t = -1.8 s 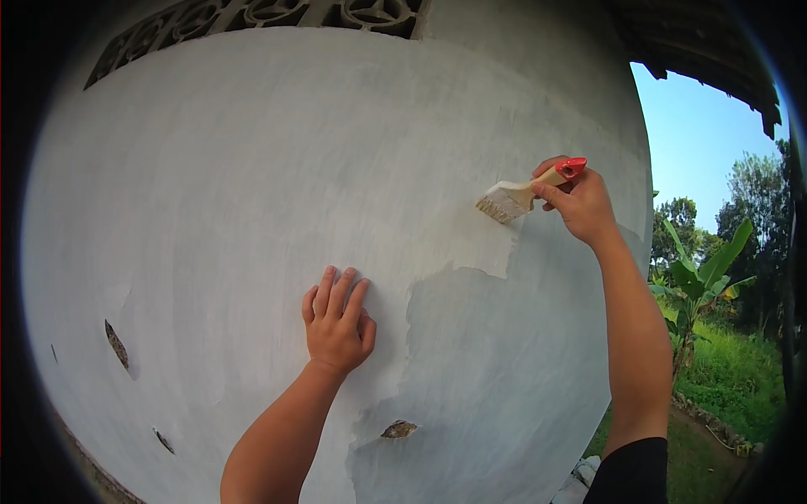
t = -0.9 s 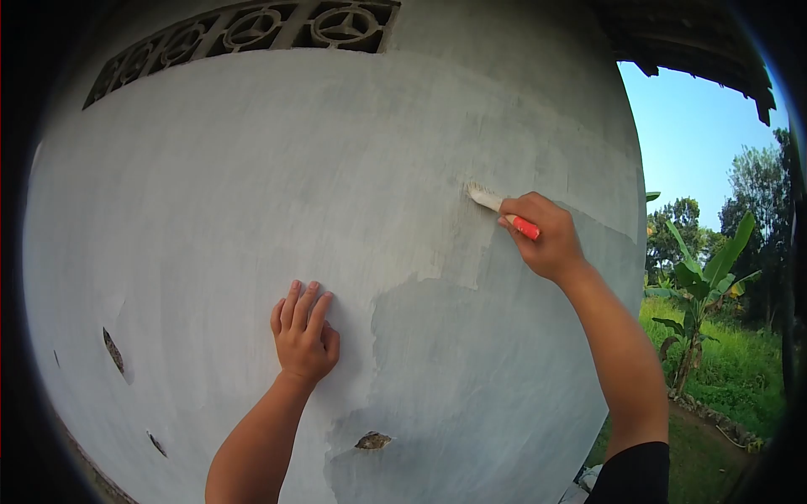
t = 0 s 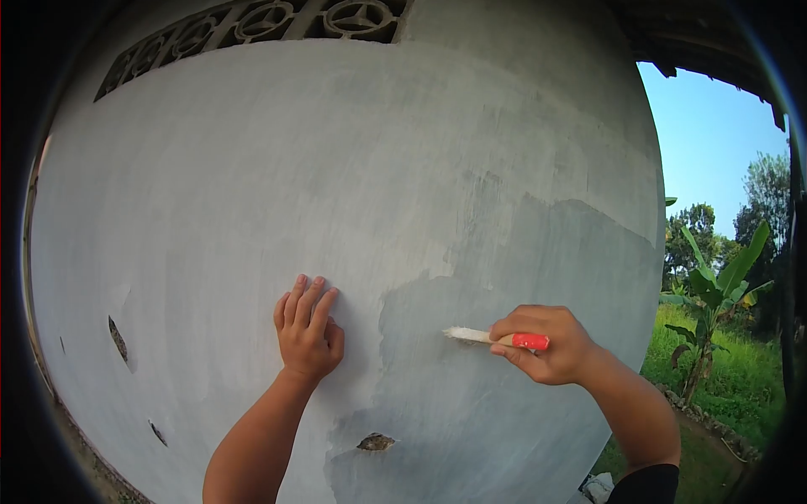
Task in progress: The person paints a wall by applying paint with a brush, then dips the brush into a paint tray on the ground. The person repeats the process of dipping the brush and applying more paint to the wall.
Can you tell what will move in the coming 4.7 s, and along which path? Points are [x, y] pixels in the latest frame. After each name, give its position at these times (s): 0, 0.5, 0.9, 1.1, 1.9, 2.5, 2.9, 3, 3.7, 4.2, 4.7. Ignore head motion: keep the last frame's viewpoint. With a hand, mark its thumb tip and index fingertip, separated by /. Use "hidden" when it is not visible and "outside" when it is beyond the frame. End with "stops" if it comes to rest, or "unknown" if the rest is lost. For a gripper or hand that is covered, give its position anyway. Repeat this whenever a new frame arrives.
wooden paintbrush with red handle tip: [494, 338] [495, 270] [499, 174] [486, 177] [454, 304] [422, 328] [485, 206] [485, 234] [497, 245] [487, 207] [453, 195]
right hand: [504, 335]/[503, 329] [509, 279]/[496, 272] [495, 190]/[499, 186] [486, 175]/[489, 170] [453, 313]/[457, 305] [431, 329]/[427, 325] [485, 191]/[492, 188] [489, 220]/[496, 219] [487, 241]/[492, 240] [512, 172]/[520, 182] [497, 144]/[508, 153]

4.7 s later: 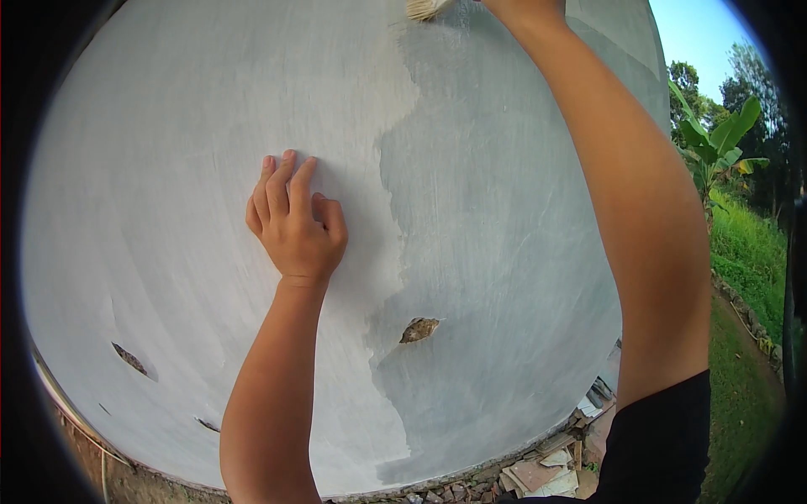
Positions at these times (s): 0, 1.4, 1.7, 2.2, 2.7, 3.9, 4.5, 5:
wooden paintbrush with red handle tip: [431, 6] [501, 81] [454, 13] outside [437, 1] [491, 79] [479, 74] [476, 30]
right hand: outside [507, 94]/[509, 83] [463, 31]/[471, 26] outside [435, 26]/[434, 23] [490, 61]/[493, 66] [477, 60]/[483, 62] [460, 22]/[468, 24]

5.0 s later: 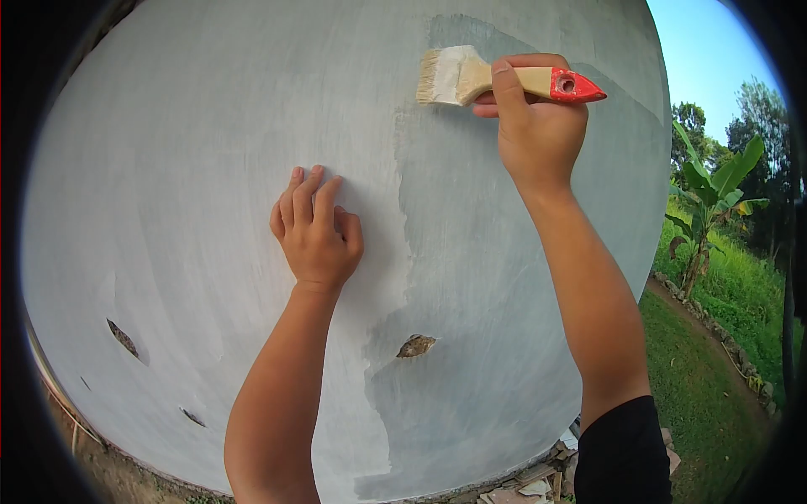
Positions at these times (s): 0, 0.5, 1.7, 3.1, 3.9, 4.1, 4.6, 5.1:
wooden paintbrush with red handle tip: [502, 79] [489, 57] outside [430, 294] [448, 101] [442, 7] [468, 108] [473, 290]
right hand: [489, 71]/[495, 73] [480, 43]/[488, 43] outside [447, 282]/[438, 276] [442, 104]/[447, 101] [452, 20]/[453, 20] [461, 125]/[465, 125] [491, 300]/[488, 295]

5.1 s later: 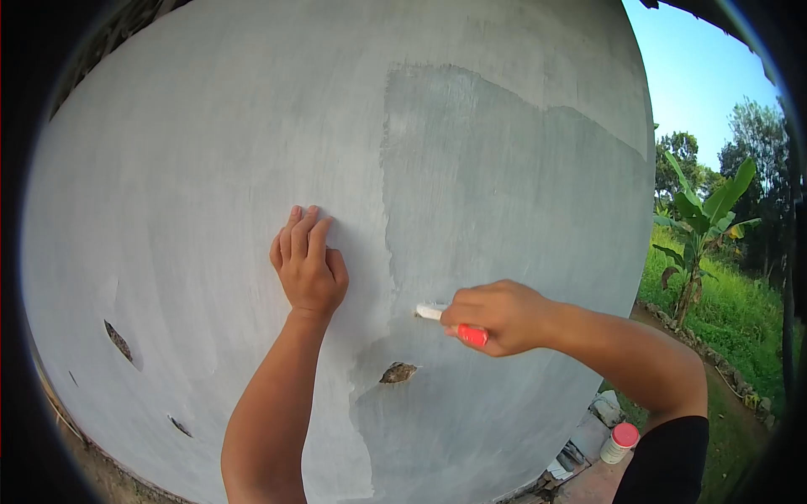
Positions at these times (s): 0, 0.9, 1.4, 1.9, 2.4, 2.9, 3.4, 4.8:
wooden paintbrush with red handle tip: [449, 321] [422, 69] [415, 72] [414, 330] [413, 255] [468, 58] [488, 135] outside
right hand: [465, 330]/[462, 326] [427, 66]/[431, 68] [416, 74]/[423, 77] [429, 329]/[419, 325] [430, 280]/[416, 273] [475, 79]/[470, 74] [484, 155]/[484, 153] outside

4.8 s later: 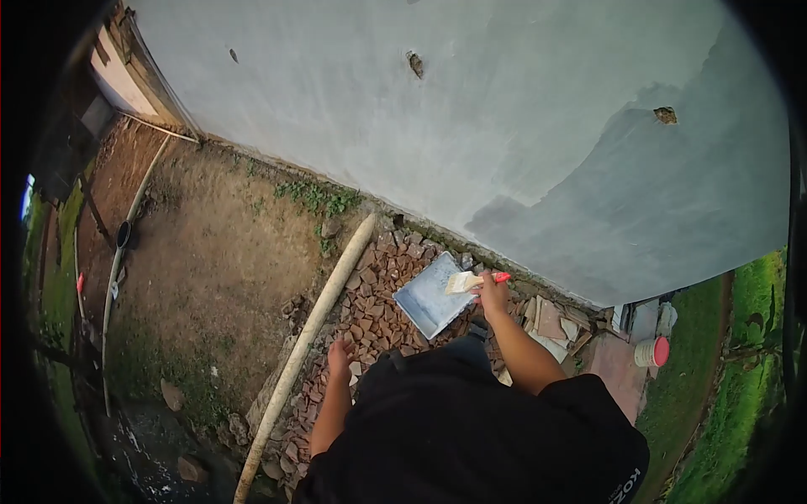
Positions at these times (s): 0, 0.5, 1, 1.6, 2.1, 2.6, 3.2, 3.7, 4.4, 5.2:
wooden paintbrush with red handle tip: [477, 281] [463, 305] [412, 298] [429, 327] [441, 329] [443, 323] [442, 316] [438, 321] [460, 307] [535, 285]
left hand: [340, 342]/[344, 341] [390, 378]/[386, 377] [423, 388]/[416, 385] [426, 388]/[422, 385] [429, 386]/[425, 383] [430, 386]/[426, 384] [430, 388]/[426, 386] [429, 388]/[425, 386] [368, 330]/[372, 331] [282, 234]/[284, 243]
right hand: [485, 272]/[481, 276] [463, 299]/[463, 300] [417, 301]/[413, 298] [435, 332]/[429, 331] [445, 333]/[440, 331] [445, 324]/[445, 322] [446, 319]/[445, 315] [440, 325]/[439, 322] [460, 302]/[461, 304] [546, 292]/[540, 290]

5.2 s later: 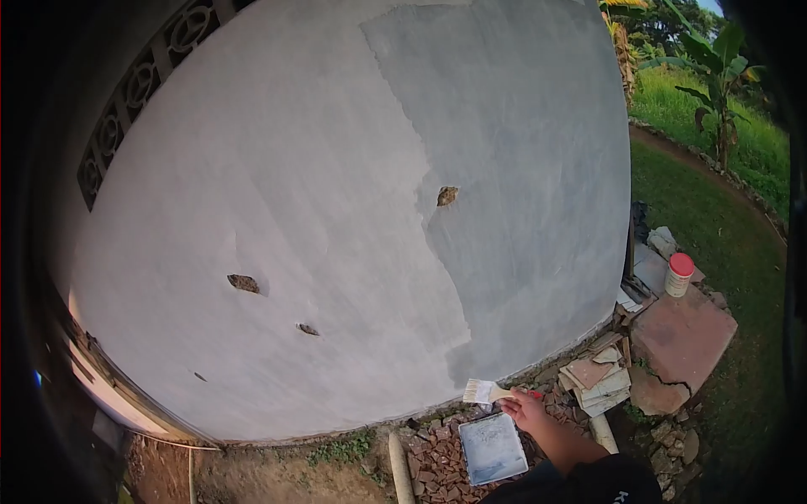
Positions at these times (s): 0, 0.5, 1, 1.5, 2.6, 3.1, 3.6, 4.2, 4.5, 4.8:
wooden paintbrush with red handle tip: [501, 393] [483, 343] [534, 325] [568, 355] [444, 156] [454, 154] [446, 172] [448, 151] [451, 139] [450, 129]
left hand: [319, 488]/[325, 493] [363, 484]/[370, 489] [405, 476]/[410, 482] [429, 484]/[429, 488] [341, 224]/[342, 208] [360, 146]/[361, 127] [360, 155]/[361, 132] unknown
right hand: [513, 389]/[509, 392] [490, 335]/[487, 337] [551, 317]/[543, 320] [586, 353]/[583, 349] [445, 156]/[448, 153] [448, 157]/[452, 150] [452, 172]/[455, 166] [452, 153]/[455, 149] [452, 138]/[457, 135] [448, 124]/[454, 122]

